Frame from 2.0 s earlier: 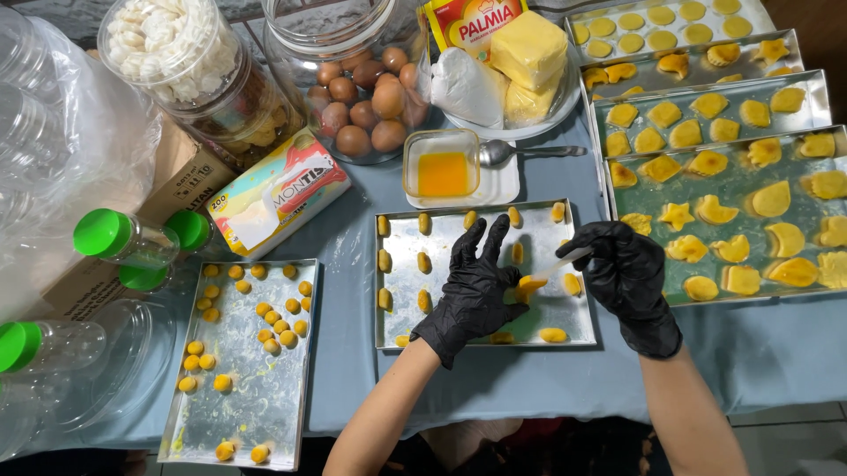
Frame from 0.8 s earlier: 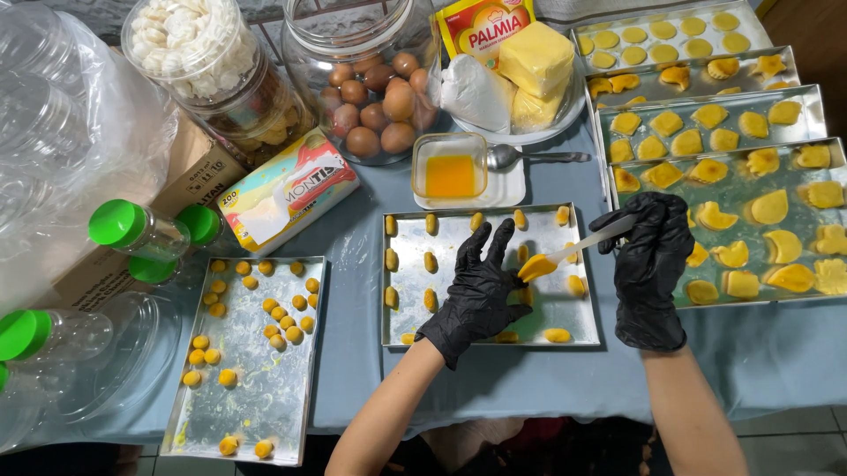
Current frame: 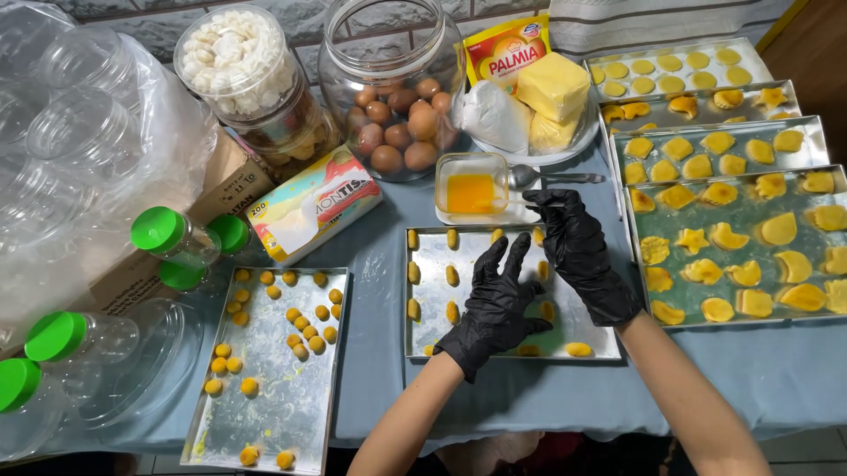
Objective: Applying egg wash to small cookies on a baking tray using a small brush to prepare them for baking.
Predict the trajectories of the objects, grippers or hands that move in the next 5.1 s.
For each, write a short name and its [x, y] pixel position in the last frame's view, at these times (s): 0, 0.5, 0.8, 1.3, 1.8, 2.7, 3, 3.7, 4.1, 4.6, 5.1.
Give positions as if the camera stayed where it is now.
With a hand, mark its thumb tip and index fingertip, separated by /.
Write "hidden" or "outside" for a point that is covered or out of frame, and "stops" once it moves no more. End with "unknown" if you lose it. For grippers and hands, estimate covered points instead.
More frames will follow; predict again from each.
small pastry brush with translucent handle: [529, 198] [563, 198] [603, 238] [583, 263] [586, 261] [541, 193] [539, 199] [610, 226] [598, 238] [584, 249] [583, 254]
left hand: [547, 327]/[535, 292] [544, 325]/[536, 292] [547, 326]/[539, 295] [549, 325]/[542, 297] [550, 325]/[544, 299] [552, 321]/[546, 299] [552, 322]/[544, 300] [530, 288]/[527, 266] [545, 282]/[543, 261] stops
right hand: [538, 192]/[538, 187] [612, 197]/[604, 194] [660, 198]/[643, 198] [596, 220]/[596, 217] [605, 214]/[600, 214] [580, 203]/[591, 187] [574, 204]/[563, 195] [671, 194]/[661, 193] [639, 201]/[626, 203] [598, 240]/[587, 234] [590, 250]/[582, 238]

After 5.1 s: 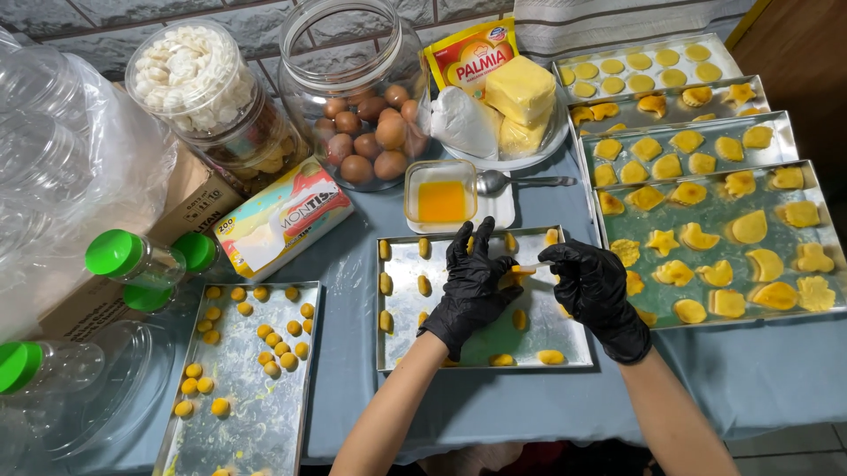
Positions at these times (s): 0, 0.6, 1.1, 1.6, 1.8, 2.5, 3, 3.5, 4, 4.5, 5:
right hand: [552, 260]/[544, 249] [565, 252]/[554, 244] [564, 249]/[551, 247] [563, 247]/[551, 241] [561, 256]/[551, 241] [567, 249]/[558, 241] [570, 247]/[557, 236] [580, 230]/[569, 227] [587, 223]/[575, 224] [584, 222]/[571, 223] [584, 222]/[581, 223]

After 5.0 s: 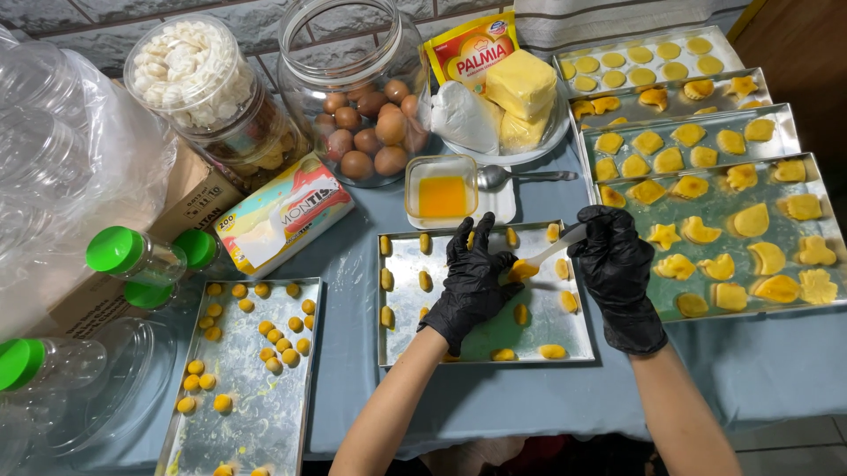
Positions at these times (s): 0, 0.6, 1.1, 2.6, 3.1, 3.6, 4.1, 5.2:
small pastry brush with translucent handle: [556, 247] [592, 219] [484, 184] [542, 304] [541, 303] [464, 206] [501, 207] [552, 237]
left hand: [524, 292]/[519, 257] [510, 279]/[502, 246] [436, 231]/[431, 222] [425, 230]/[419, 222] [424, 229]/[420, 221] [422, 219]/[415, 215] [426, 221]/[419, 216] [467, 237]/[457, 227]
right hand: [585, 216]/[582, 217] [686, 210]/[663, 200] [491, 170]/[507, 168] [576, 335]/[563, 317] [575, 324]/[560, 304] [477, 223]/[474, 206] [528, 218]/[518, 207] [562, 251]/[561, 233]

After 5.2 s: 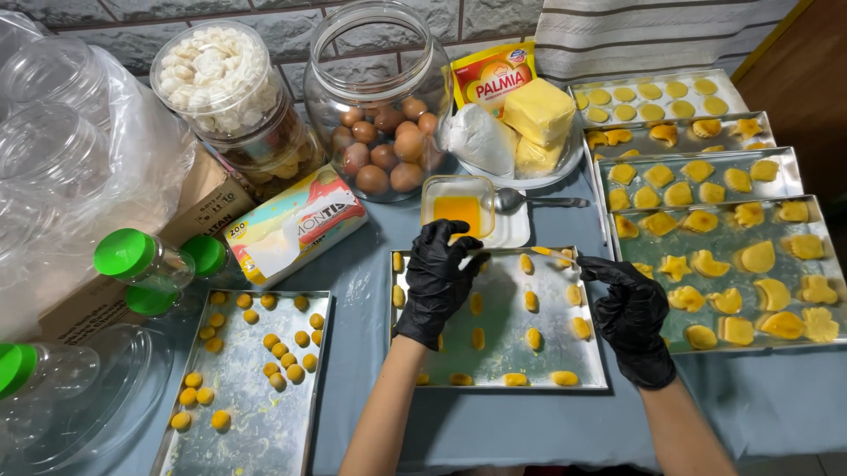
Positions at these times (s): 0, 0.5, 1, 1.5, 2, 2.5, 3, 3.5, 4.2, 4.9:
small pastry brush with translucent handle: [576, 262] [585, 262] [574, 263] [560, 262] [555, 259] [562, 257] [570, 258] [573, 268] [567, 265] [566, 265]
left hand: [487, 257]/[478, 245] [537, 264]/[530, 241] [532, 263]/[527, 243] [529, 261]/[523, 246] [542, 249]/[527, 244] [539, 257]/[523, 245] [536, 263]/[522, 246] [533, 262]/[523, 244] [534, 263]/[524, 243] [543, 259]/[527, 240]
right hand: [586, 276]/[585, 259] [611, 279]/[594, 260] [608, 273]/[581, 263] [566, 286]/[571, 263] [561, 282]/[568, 257] [586, 259]/[572, 254] [606, 259]/[587, 254] [627, 258]/[593, 256] [592, 269]/[576, 260] [575, 277]/[574, 264]

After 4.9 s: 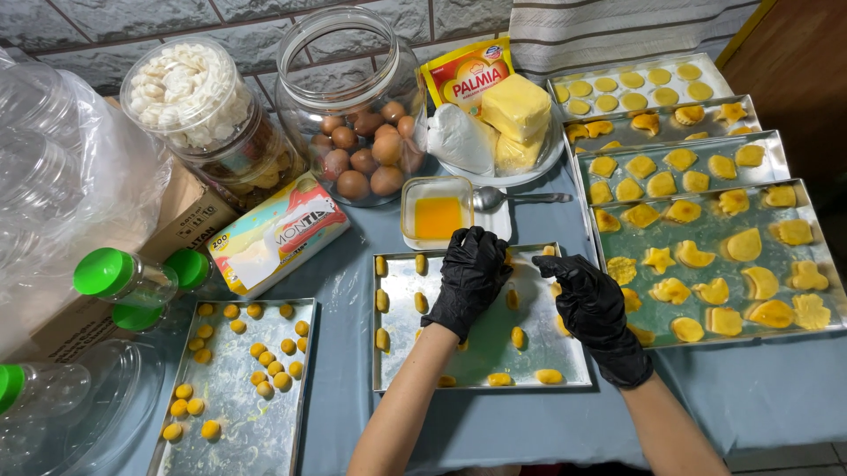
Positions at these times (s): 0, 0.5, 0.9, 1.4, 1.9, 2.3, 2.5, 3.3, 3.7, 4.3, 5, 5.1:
small pastry brush with translucent handle: [536, 264] [538, 259] [580, 244] [535, 222] [488, 227] [505, 234] [527, 233] [566, 260] [566, 269] [564, 269] [558, 267] [567, 269]
left hand: [520, 258]/[504, 240] [517, 268]/[505, 241] [497, 265]/[494, 241] [425, 251]/[424, 236] [422, 253]/[422, 234] [410, 256]/[412, 239] [421, 252]/[415, 231] [510, 273]/[506, 247] [508, 264]/[503, 245] [508, 263]/[502, 238] [514, 264]/[500, 232] [515, 265]/[501, 232]
right hand: [546, 276]/[544, 263] [550, 268]/[545, 258] [652, 244]/[626, 239] [583, 220]/[581, 220] [511, 224]/[516, 212] [535, 246]/[533, 231] [583, 234]/[577, 235] [602, 259]/[610, 252] [588, 265]/[605, 253] [588, 251]/[600, 244] [583, 262]/[591, 250] [600, 255]/[601, 249]

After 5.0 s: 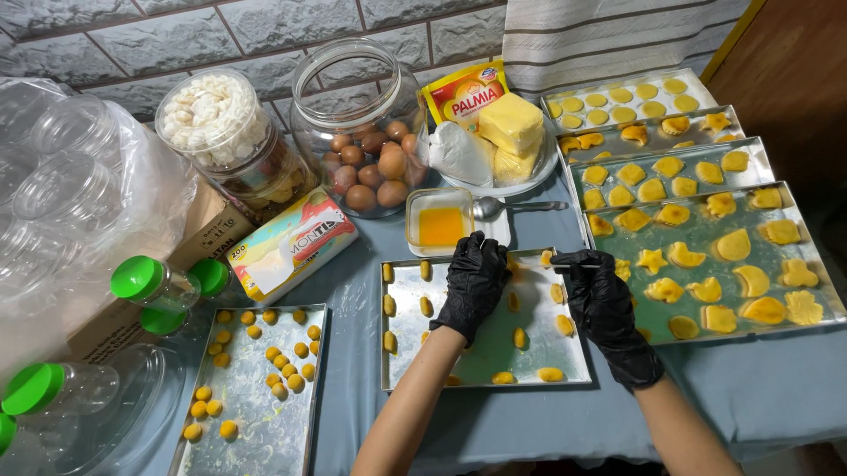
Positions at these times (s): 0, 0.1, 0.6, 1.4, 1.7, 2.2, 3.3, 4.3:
small pastry brush with translucent handle: [553, 266] [560, 267] [575, 251] [489, 229] [497, 239] [606, 261] [594, 273] [580, 274]
left hand: [513, 266]/[499, 236] [514, 267]/[499, 237] [424, 255]/[417, 242] [374, 252]/[368, 244] [376, 252]/[369, 244] [474, 269]/[469, 256] [551, 272]/[541, 247] [548, 272]/[542, 239]
right hand: [576, 260]/[583, 250] [591, 253]/[592, 247] [626, 249]/[632, 243] [500, 240]/[517, 221] [523, 241]/[531, 228] [664, 268]/[660, 268] [597, 271]/[618, 260] [577, 281]/[590, 269]

